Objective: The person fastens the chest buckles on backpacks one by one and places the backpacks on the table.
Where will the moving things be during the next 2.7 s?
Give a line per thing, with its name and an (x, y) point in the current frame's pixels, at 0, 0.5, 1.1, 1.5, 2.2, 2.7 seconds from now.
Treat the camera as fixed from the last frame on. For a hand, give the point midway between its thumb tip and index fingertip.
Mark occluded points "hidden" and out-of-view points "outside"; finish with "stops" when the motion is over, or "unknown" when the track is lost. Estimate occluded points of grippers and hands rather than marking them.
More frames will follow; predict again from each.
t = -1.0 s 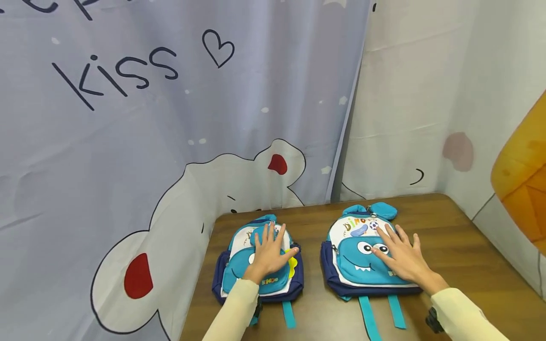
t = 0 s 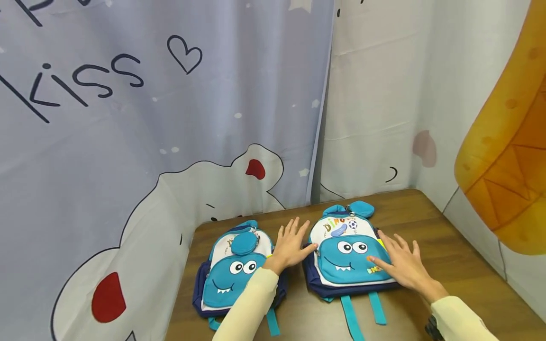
left hand: (309, 230) (325, 229) (340, 224) (351, 223) (357, 224) (358, 225)
right hand: (370, 242) (379, 246) (384, 246) (381, 247) (380, 250) (381, 254)

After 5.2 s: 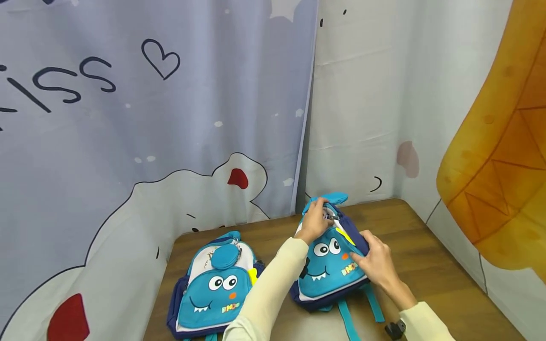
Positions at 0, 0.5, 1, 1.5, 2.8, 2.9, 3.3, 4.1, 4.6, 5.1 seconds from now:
left hand: (327, 210) (318, 205) (307, 201) (303, 201) (292, 227) (291, 227) (291, 232) (290, 237) (287, 239) (293, 240)
right hand: (349, 244) (342, 239) (327, 235) (314, 242) (285, 272) (284, 274) (281, 279) (282, 293) (279, 295) (302, 269)

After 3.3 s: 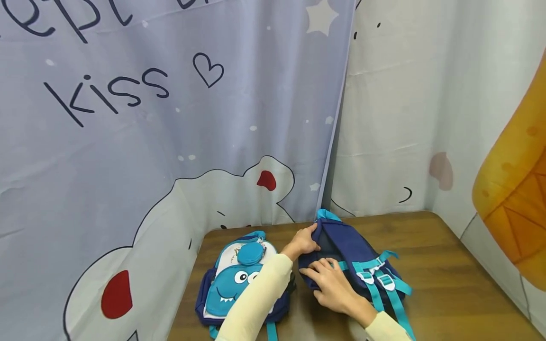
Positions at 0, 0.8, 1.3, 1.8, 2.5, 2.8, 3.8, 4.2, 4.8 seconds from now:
left hand: (315, 234) (313, 239) (310, 241) (317, 242) (357, 253) (365, 265) (353, 271) (348, 272) (345, 271)
right hand: (304, 278) (303, 292) (301, 292) (324, 269) (357, 267) (356, 272) stops

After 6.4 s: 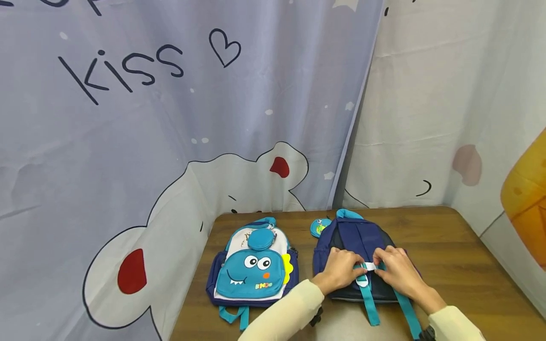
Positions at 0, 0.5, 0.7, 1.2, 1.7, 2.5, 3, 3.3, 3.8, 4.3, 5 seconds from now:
left hand: (361, 265) (354, 262) (344, 259) (309, 244) (291, 243) (282, 241) (284, 243) (285, 237) (275, 235) (274, 240) (273, 235)
right hand: (372, 267) (365, 268) (356, 262) (324, 266) (300, 269) (280, 271) (285, 272) (285, 278) (283, 281) (281, 278) (277, 273)

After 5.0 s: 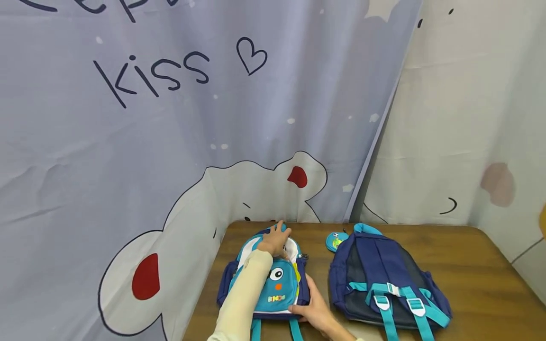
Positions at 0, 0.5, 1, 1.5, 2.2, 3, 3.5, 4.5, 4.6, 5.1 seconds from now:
smaller blue dinosaur backpack: (267, 274) (273, 267) (280, 263) (288, 261) (289, 259) (278, 252) (275, 259) (281, 273) stops
left hand: (288, 245) (287, 232) (282, 221) (277, 217) (269, 215) (257, 214) (255, 228) (252, 251) (253, 252) (269, 258)
right hand: (292, 286) (291, 272) (290, 258) (285, 254) (270, 255) (252, 262) (247, 277) (294, 278) stops

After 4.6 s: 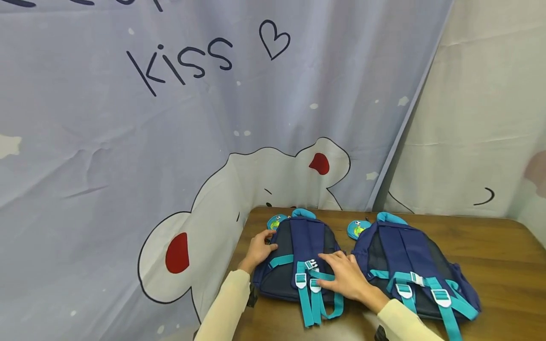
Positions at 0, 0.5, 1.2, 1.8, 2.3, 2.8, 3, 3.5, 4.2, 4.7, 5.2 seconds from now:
left hand: (274, 237) (289, 243) (305, 265) (289, 257) (285, 260) (285, 264) (284, 264) (285, 264) (287, 262) (291, 263) (295, 266)
right hand: (313, 266) (313, 268) (316, 262) (308, 266) (308, 273) (302, 270) (300, 270) (298, 263) (296, 260) stops

